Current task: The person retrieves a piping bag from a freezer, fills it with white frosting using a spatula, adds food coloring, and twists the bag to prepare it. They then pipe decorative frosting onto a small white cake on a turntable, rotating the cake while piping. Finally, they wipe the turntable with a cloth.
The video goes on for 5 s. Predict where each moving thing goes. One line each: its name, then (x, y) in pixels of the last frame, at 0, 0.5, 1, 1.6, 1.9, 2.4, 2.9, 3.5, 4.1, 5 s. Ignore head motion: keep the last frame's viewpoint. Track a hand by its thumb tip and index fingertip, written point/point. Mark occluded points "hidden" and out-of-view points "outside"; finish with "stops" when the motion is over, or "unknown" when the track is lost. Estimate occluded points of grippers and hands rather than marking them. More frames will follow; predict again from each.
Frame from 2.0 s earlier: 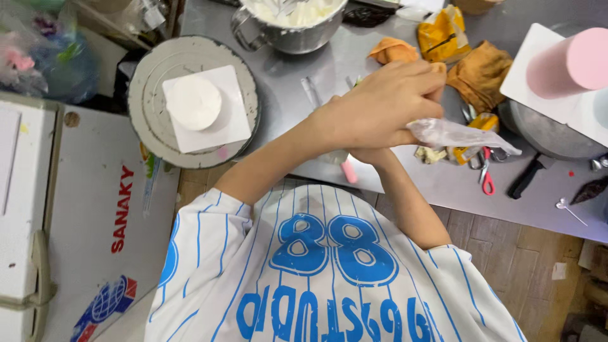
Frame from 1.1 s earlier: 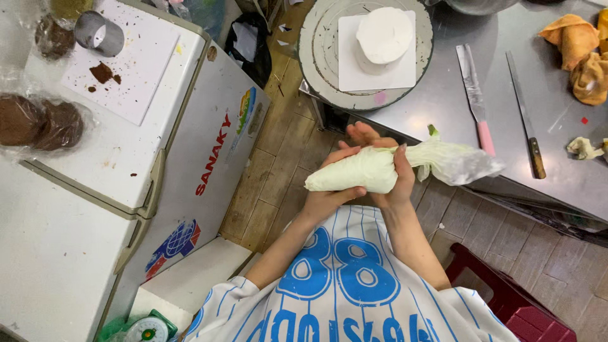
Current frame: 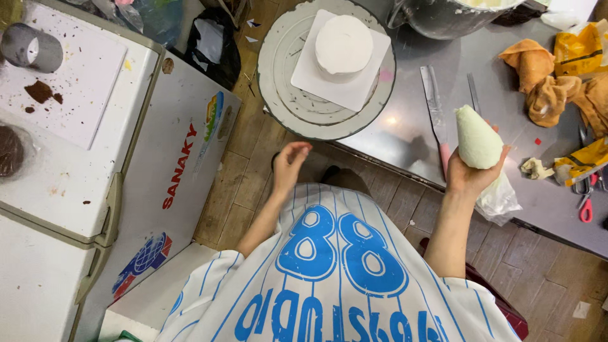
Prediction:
piping bag of pale green frosting: (480, 147) (416, 144) (403, 159) (398, 146) (401, 152) (405, 149) (404, 123) (430, 133) (428, 133) (392, 124)
round gray cake turntable: (327, 69) (331, 71) (329, 78) stops
small white cake on square board: (343, 46) (322, 45) (317, 63) (320, 78) (326, 81) (321, 83) (316, 61) (345, 70) (314, 77) (314, 73)
left hand: (307, 148)/(308, 142) (273, 91)/(258, 77) (304, 113)/(286, 102) (266, 125)/(290, 122) (275, 125)/(304, 130) (263, 116)/(291, 124) (237, 102)/(277, 108) (220, 98)/(266, 86) (233, 113)/(279, 115) (264, 123)/(309, 132)
right hand: (512, 147)/(496, 127) (446, 129)/(425, 135) (434, 151)/(407, 153) (437, 138)/(407, 144) (441, 147)/(411, 152) (445, 137)/(416, 144) (446, 105)/(416, 117) (479, 119)/(445, 128) (474, 125)/(446, 125) (435, 116)/(405, 126)

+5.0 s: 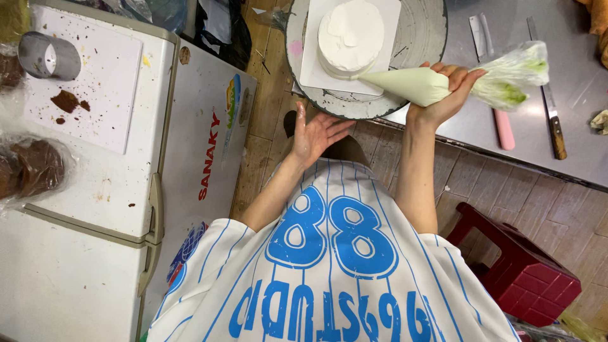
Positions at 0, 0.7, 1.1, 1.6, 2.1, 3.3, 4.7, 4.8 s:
piping bag of pale green frosting: (442, 85) (477, 68) (486, 90) (462, 64) (493, 84) (504, 89) (472, 63) (469, 60)
small white cake on square board: (351, 37) (374, 17) (369, 49) (347, 25) (382, 34) (383, 42) (359, 14) (358, 16)
left hand: (294, 102)/(342, 105) (244, 74)/(289, 63) (247, 75)/(288, 66) (238, 67)/(298, 52) (254, 73)/(308, 66) (337, 138)/(334, 123) (372, 165)/(375, 121) (373, 167)/(376, 128)
right hand: (497, 70)/(459, 85) (558, 57)/(507, 76) (564, 76)/(515, 93) (537, 38)/(488, 63) (577, 65)/(524, 86) (577, 75)/(528, 91) (550, 53)/(498, 58) (540, 49)/(489, 57)

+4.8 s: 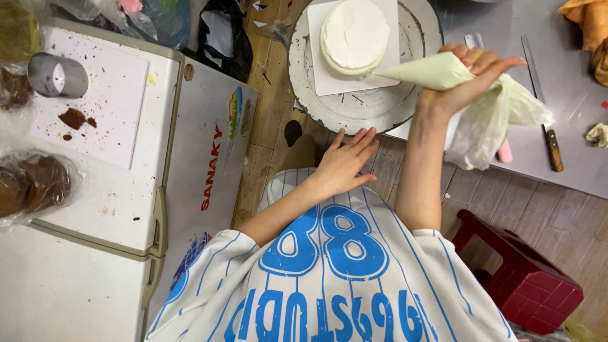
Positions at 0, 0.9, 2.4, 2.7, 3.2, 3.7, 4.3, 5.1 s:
piping bag of pale green frosting: (461, 78) (483, 97) (535, 23) (472, 11) outside (439, 1) (477, 18) (453, 79)
small white cake on square board: (354, 36) (377, 59) (380, 34) (378, 34) (375, 35) (373, 36) (366, 36) (374, 69)
left hand: (372, 179)/(373, 141) (321, 129)/(313, 113) (323, 126)/(314, 99) (321, 123)/(312, 96) (318, 123)/(310, 95) (317, 125)/(310, 96) (342, 161)/(336, 132) (314, 136)/(310, 108)
right hand: (527, 69)/(479, 75) (559, 90)/(508, 97) outside outside/(416, 0) outside outside/(394, 5) outside/(442, 18) (452, 48)/(417, 82)

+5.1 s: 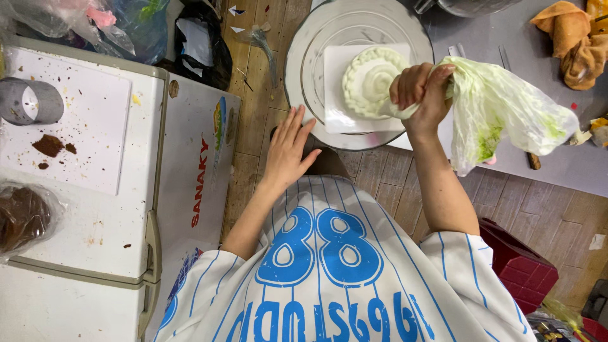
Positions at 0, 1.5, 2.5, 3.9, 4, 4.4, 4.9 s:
piping bag of pale green frosting: (461, 95) (490, 202) (236, 278) hidden hidden hidden hidden
round gray cake turntable: (359, 74) (367, 106) stops
small white cake on square board: (374, 83) (390, 101) stops
white chest freezer lid: (68, 308) (68, 308) (68, 308) hidden hidden (53, 333) (70, 307)
left hand: (317, 150)/(312, 124) (475, 225)/(505, 181) (239, 299)/(233, 290) unknown
right hand: (460, 67)/(423, 97) (443, 170)/(456, 157) (169, 270)/(161, 266) (66, 332)/(60, 326) (94, 309)/(88, 306) (221, 251)/(223, 239) (428, 307)/(390, 241)

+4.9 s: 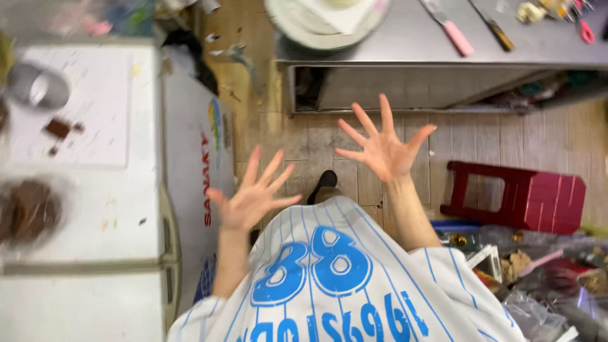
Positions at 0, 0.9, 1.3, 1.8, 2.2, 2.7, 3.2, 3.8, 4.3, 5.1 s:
orange wiping cloth: outside outside outside outside outside outside (573, 15) (567, 89) (450, 104) (418, 113)
left hand: (219, 196)/(264, 152) outside outside outside outside outside (481, 50)/(520, 56) (486, 111)/(519, 86) (431, 93)/(445, 86) (419, 142)/(429, 134)
right hand: (435, 126)/(382, 93) (556, 192)/outside (573, 114)/outside outside outside outside (585, 36)/(604, 5) (539, 111)/(573, 57) (457, 150)/(472, 118) (536, 92)/(552, 61)

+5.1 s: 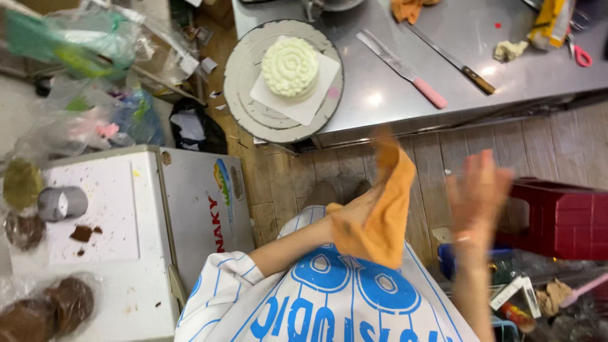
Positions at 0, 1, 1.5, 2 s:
orange wiping cloth: (378, 214) (350, 94) (359, 100) (373, 68)
long knife with wooden handle: (450, 59) (450, 59) (434, 56) (508, 69)
left hand: (389, 232)/(403, 216) (354, 87)/(352, 80) (379, 112)/(360, 90) (399, 64)/(379, 49)
right hand: (479, 213)/(505, 160) (429, 135)/(428, 105) (460, 86)/(458, 64) (509, 102)/(512, 100)

